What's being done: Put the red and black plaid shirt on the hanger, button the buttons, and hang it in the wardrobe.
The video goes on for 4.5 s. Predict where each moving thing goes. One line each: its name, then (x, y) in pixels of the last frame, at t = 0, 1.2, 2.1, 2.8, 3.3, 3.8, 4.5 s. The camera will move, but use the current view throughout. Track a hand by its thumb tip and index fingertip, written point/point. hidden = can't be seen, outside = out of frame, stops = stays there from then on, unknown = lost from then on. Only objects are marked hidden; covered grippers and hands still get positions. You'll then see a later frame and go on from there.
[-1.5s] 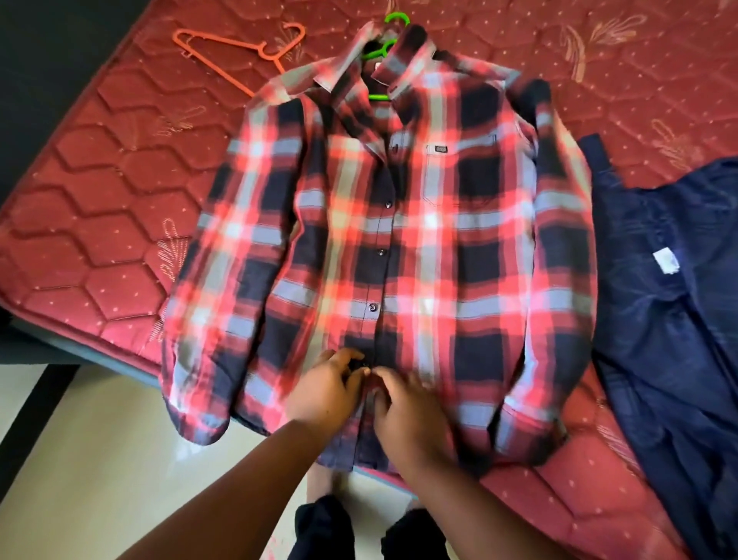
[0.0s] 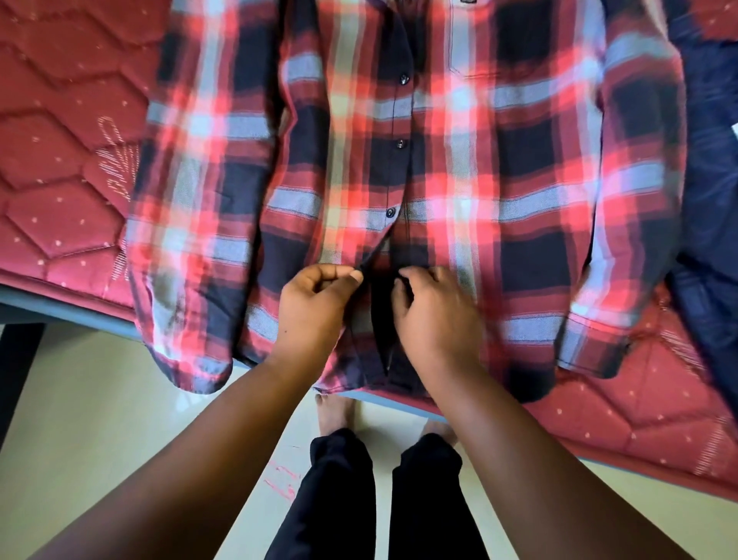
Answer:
red and black plaid shirt: (404, 150) (410, 168) (408, 172) (411, 174) (411, 170) stops
left hand: (357, 273)/(356, 277) (412, 269)/(414, 270) (409, 272)/(410, 271) (411, 281)/(415, 278) (408, 276)/(415, 275) (410, 270)/(415, 275) (392, 279)/(392, 270)
right hand: (402, 287)/(404, 276) (419, 277)/(422, 275) (414, 281)/(420, 275) (416, 285)/(421, 285) (415, 283)/(418, 281) (408, 275)/(404, 279) (404, 271)/(403, 280)

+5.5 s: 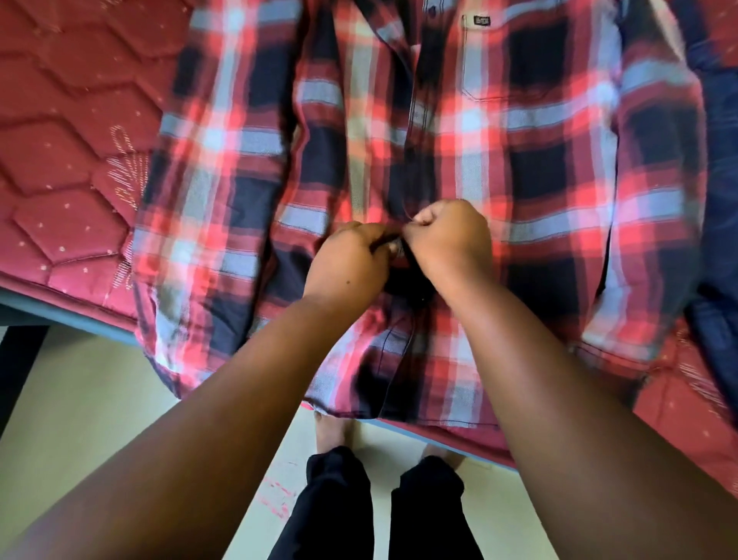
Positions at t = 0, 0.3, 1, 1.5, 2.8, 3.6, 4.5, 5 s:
red and black plaid shirt: (413, 179) (417, 179) (420, 177) (421, 180) (410, 161) (416, 156) (420, 158) (427, 148)
left hand: (387, 251)/(399, 231) (412, 234)/(420, 227) (422, 218)/(424, 216) (420, 224)/(432, 219) (421, 227)/(422, 226) (411, 216)/(403, 222) (422, 169)/(428, 157) (438, 139)/(446, 127)
right hand: (413, 229)/(413, 234) (426, 238)/(426, 235) (438, 218)/(433, 215) (438, 230)/(432, 224) (434, 237)/(418, 234) (427, 232)/(433, 228) (449, 175)/(453, 170) (439, 148)/(440, 146)

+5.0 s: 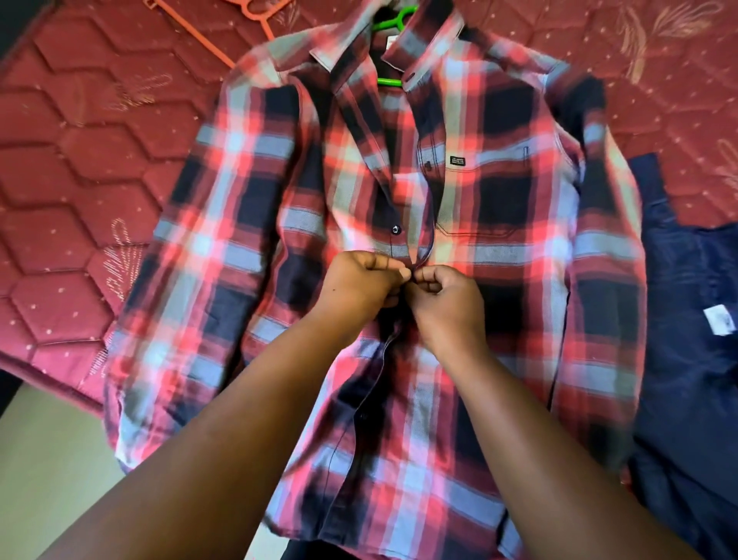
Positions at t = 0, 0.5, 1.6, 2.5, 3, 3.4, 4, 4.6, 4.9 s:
red and black plaid shirt: (392, 283) (392, 283) (387, 279) (389, 276) (384, 264) (385, 256) (392, 256) (388, 261) (386, 262)
left hand: (403, 275)/(407, 273) (393, 273)/(399, 271) (382, 282)/(390, 281) (392, 259)/(372, 252) (390, 225)/(390, 227) (389, 202)/(389, 217) (409, 207)/(410, 209) (396, 214)/(400, 214) (405, 212)/(403, 224)
right hand: (404, 281)/(405, 280) (412, 277)/(404, 279) (396, 281)/(386, 285) (423, 254)/(419, 260) (410, 222)/(407, 218) (402, 217)/(402, 214) (418, 218)/(414, 212) (400, 217)/(403, 220) (395, 219)/(393, 227)

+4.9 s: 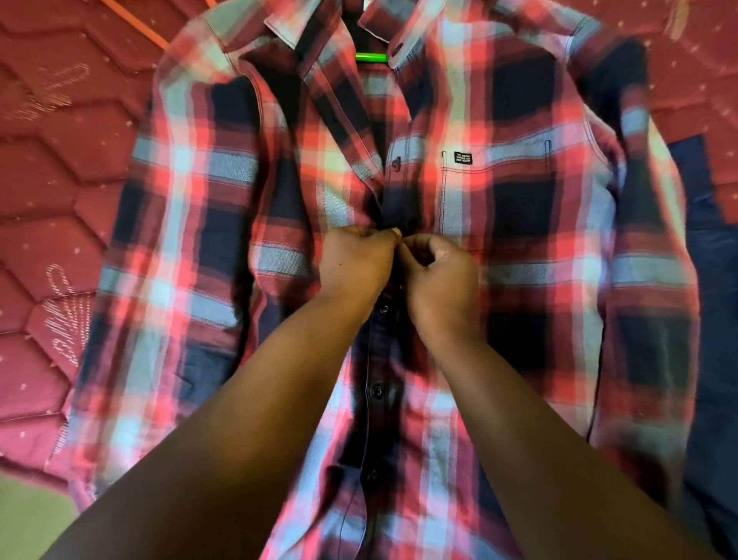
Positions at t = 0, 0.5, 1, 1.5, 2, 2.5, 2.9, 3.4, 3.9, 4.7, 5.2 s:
red and black plaid shirt: (386, 294) (388, 291) (391, 290) (389, 280) (390, 260) stops
left hand: (404, 232)/(404, 250) (388, 229)/(391, 251) (401, 232)/(402, 246) (392, 218)/(398, 232) (351, 186)/(358, 186) (396, 171)/(404, 161) (405, 155)/(415, 165) (400, 149)/(410, 144) (400, 148)/(408, 149) (395, 142)/(406, 162) (406, 145)/(396, 177)
right hand: (393, 242)/(391, 249) (412, 247)/(398, 245) (414, 246)/(411, 240) (410, 240)/(407, 230) (377, 156)/(392, 157) (422, 164)/(428, 169) (432, 153)/(433, 148) (416, 155)/(409, 148) (408, 155)/(414, 158) (403, 159)/(403, 160) (413, 159)/(408, 159)

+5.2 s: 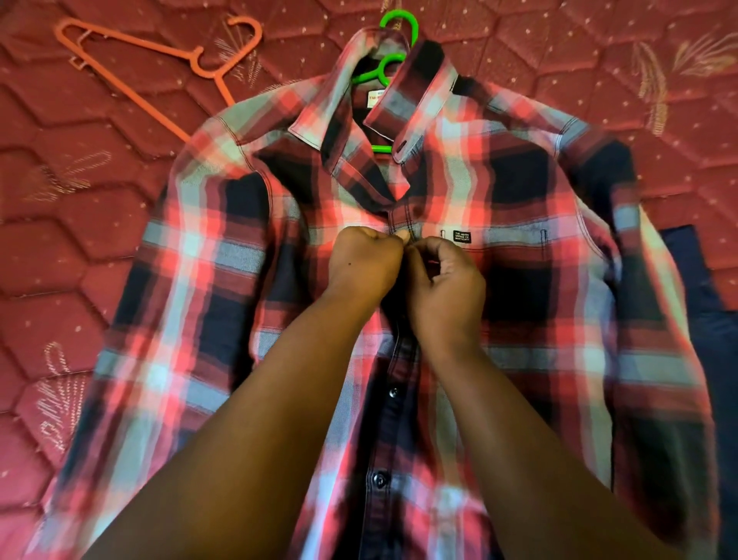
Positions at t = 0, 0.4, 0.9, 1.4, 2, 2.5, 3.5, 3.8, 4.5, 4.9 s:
red and black plaid shirt: (394, 337) (393, 337) (392, 314) (402, 316) (409, 296) (406, 298) stops
left hand: (407, 231)/(397, 258) (393, 234)/(397, 242) (383, 215)/(374, 229) (345, 119)/(296, 137) (350, 27)/(349, 28) (343, 88)/(294, 67) (413, 149)/(419, 136) (407, 159)/(414, 145) (403, 157)/(410, 154) (406, 164)/(411, 160)
right hand: (414, 246)/(409, 244) (415, 252)/(402, 246) (413, 263)/(399, 251) (397, 162)/(430, 131) (500, 71)/(486, 83) (509, 92)/(506, 90) (429, 148)/(428, 154) (428, 164)/(426, 165) (421, 158)/(426, 171) (422, 166)/(421, 168)

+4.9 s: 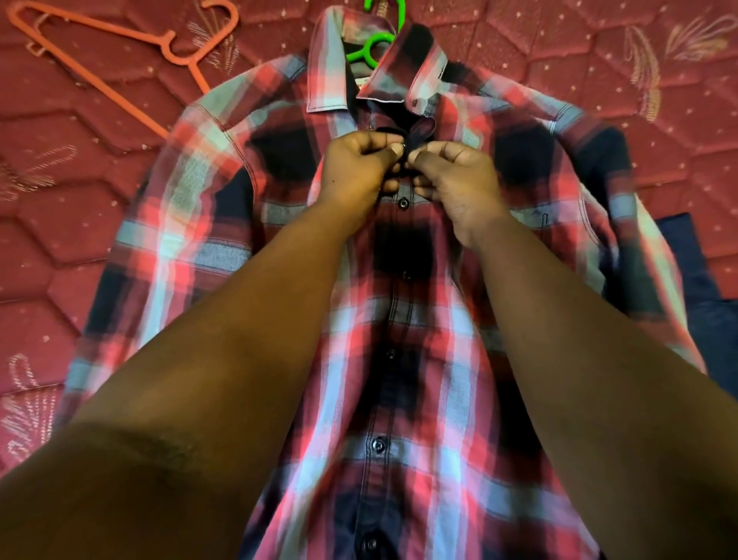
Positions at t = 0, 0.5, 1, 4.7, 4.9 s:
left hand: (395, 155)/(401, 150) (407, 147)/(403, 165) (398, 154)/(399, 148) unknown
right hand: (413, 157)/(412, 158) (408, 158)/(402, 173) (409, 158)/(405, 161) unknown

